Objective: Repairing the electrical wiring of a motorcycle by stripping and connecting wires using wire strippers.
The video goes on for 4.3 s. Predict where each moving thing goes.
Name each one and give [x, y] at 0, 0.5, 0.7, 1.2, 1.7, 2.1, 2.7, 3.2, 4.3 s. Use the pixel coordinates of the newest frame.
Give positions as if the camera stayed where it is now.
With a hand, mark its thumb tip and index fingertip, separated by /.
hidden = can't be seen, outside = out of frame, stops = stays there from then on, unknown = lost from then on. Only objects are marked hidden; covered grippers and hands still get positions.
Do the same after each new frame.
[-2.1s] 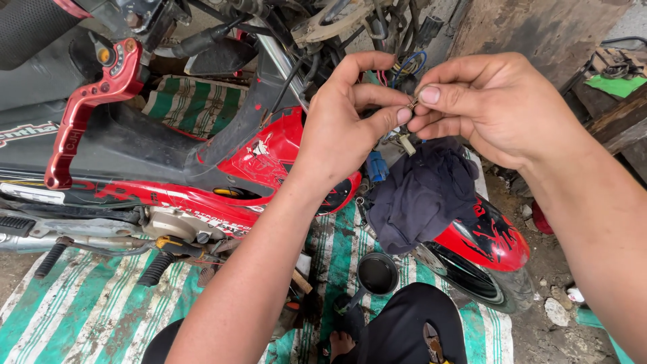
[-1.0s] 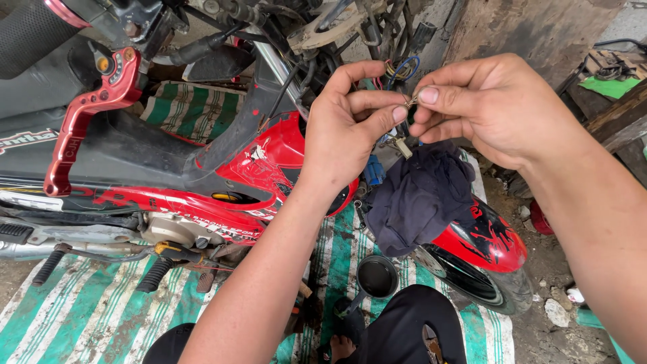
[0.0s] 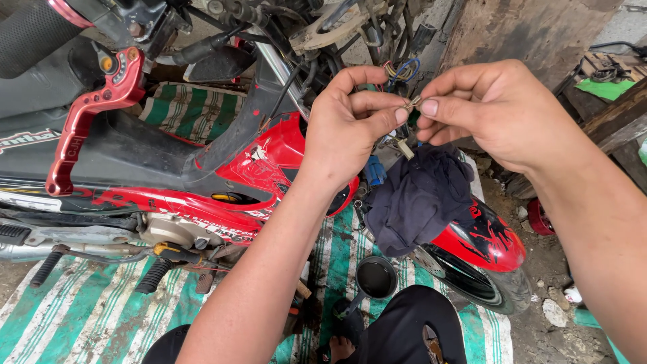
left hand: [406, 113]/[387, 79] [405, 115]/[382, 92] [402, 119]/[375, 98] [403, 124]/[382, 101] [406, 118]/[384, 97] [406, 115]/[381, 95] [405, 121]/[380, 100] [401, 116]/[369, 102] [394, 113]/[352, 107]
right hand: [422, 108]/[415, 107] [418, 111]/[412, 108] [417, 114]/[410, 114] [415, 105]/[413, 115] [426, 81]/[409, 80] [435, 98]/[409, 77] [419, 97]/[417, 102] [413, 95]/[420, 107] [410, 109]/[403, 107]

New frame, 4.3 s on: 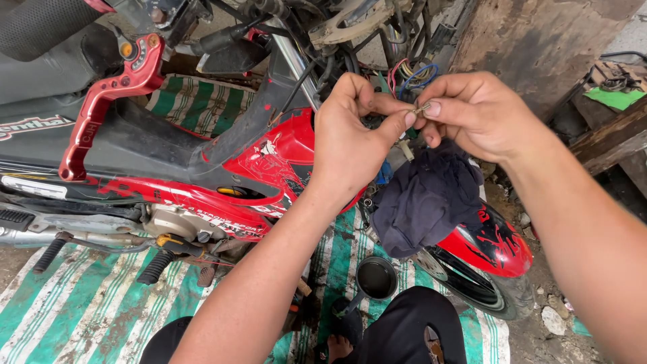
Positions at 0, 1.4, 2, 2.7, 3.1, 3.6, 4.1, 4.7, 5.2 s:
thin wires with stripped ends: [418, 110] [417, 110] [428, 121] [424, 109] [427, 111] [428, 111] [430, 105] [431, 106] [429, 110]
left hand: [411, 117]/[370, 109] [409, 117]/[373, 103] [409, 127]/[394, 102] [407, 117]/[402, 101] [406, 115]/[396, 98] [416, 115]/[389, 96] stops
right hand: [426, 113]/[419, 111] [425, 108]/[421, 106] [438, 106]/[426, 112] [455, 101]/[457, 116] [444, 111]/[441, 107] [448, 112]/[436, 111] [432, 120]/[436, 112] [444, 107]/[443, 105] [441, 99]/[436, 99]

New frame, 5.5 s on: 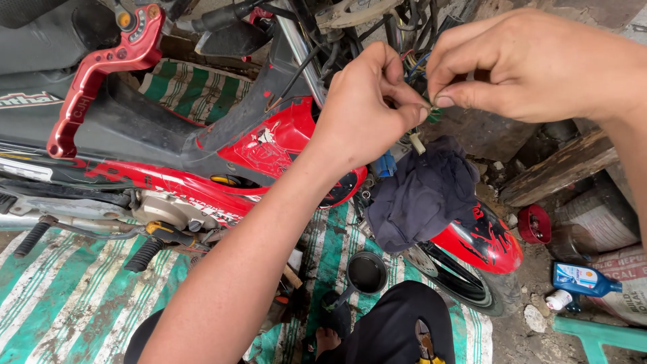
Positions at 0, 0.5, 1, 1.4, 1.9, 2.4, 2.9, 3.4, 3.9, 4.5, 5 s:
thin wires with stripped ends: [432, 108] [435, 113] [433, 113] [428, 106] [435, 100] [431, 99] [428, 98] [429, 92] [428, 98] [428, 116] [430, 127]
left hand: [416, 115]/[395, 84] [415, 119]/[397, 93] [419, 118]/[389, 94] [419, 112]/[384, 91] [420, 105]/[381, 97] [418, 102]/[381, 101] [421, 104]/[378, 96] [419, 99]/[375, 94] [421, 105]/[376, 94] [420, 119]/[379, 105] [413, 125]/[384, 122]
right hand: [443, 99]/[440, 100] [439, 103]/[437, 110] [436, 106]/[435, 113] [435, 106]/[430, 107] [462, 112]/[467, 94] [438, 105]/[440, 104] [435, 97]/[437, 101] [442, 93]/[453, 89] [437, 94]/[438, 101] [432, 118]/[432, 114] [450, 121]/[434, 106]

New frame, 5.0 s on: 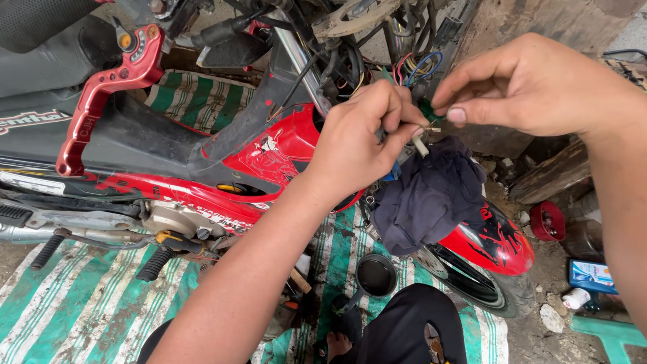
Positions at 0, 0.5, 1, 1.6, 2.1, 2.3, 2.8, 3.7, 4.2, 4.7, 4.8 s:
thin wires with stripped ends: [430, 128] [431, 129] [425, 114] [424, 97] [423, 93] [424, 93] [430, 100] [427, 111] [431, 125] [429, 112] [429, 109]
left hand: [413, 127]/[384, 126] [415, 127]/[387, 127] [414, 117]/[370, 109] [414, 105]/[368, 103] [412, 100]/[369, 104] [412, 101]/[371, 104] [413, 108]/[387, 93] [421, 118]/[383, 98] [407, 119]/[407, 101] [407, 115]/[400, 97] [409, 114]/[398, 96]
right hand: [451, 121]/[434, 107] [450, 118]/[442, 121] [432, 105]/[436, 108] [434, 92]/[433, 96] [435, 91]/[435, 95] [438, 94]/[438, 99] [443, 100]/[448, 99] [429, 110]/[425, 105] [435, 116]/[437, 123] [446, 116]/[448, 108] [447, 113]/[445, 105]

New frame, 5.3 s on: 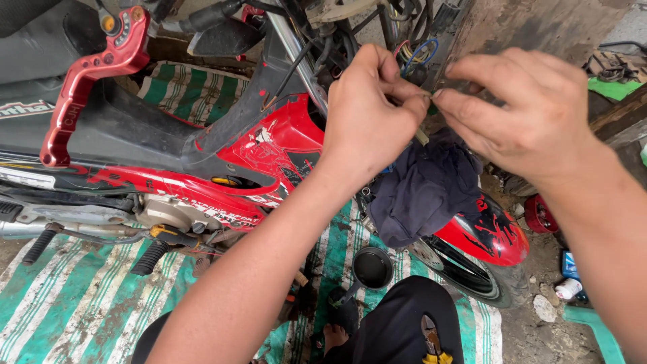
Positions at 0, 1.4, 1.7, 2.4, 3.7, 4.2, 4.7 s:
thin wires with stripped ends: [430, 96] [428, 112] [432, 116] [440, 117] [434, 102] [430, 106] [432, 108]
left hand: [414, 103]/[390, 85] [414, 112]/[380, 129] [422, 115]/[390, 136] [430, 119]/[404, 121] [423, 106]/[390, 105] [418, 111]/[388, 111] [417, 113]/[387, 116]
right hand: [436, 100]/[444, 97] [433, 134]/[428, 125] [437, 126]/[435, 124] [434, 125]/[441, 123] [430, 135]/[437, 115] [428, 145]/[436, 117] [435, 145]/[437, 119]

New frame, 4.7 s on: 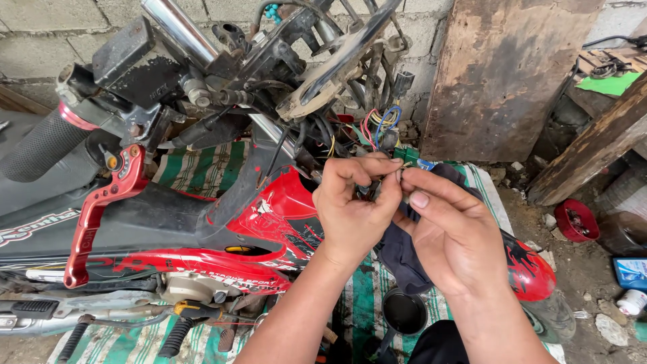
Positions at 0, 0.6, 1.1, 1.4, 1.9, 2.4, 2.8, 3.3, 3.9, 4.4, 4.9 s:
left hand: [391, 173]/[362, 183] [393, 173]/[360, 183] [386, 168]/[351, 166] [386, 169]/[351, 166] [385, 168]/[350, 168] [385, 166]/[350, 170] [385, 168]/[350, 172] [384, 169]/[350, 173] [385, 169]/[351, 174] [385, 168]/[353, 181] [387, 169]/[363, 189]
right hand: [415, 199]/[411, 174] [413, 186]/[415, 174] [400, 163]/[408, 163] [403, 159]/[406, 164] [407, 168]/[408, 161] [407, 186]/[400, 172] stops

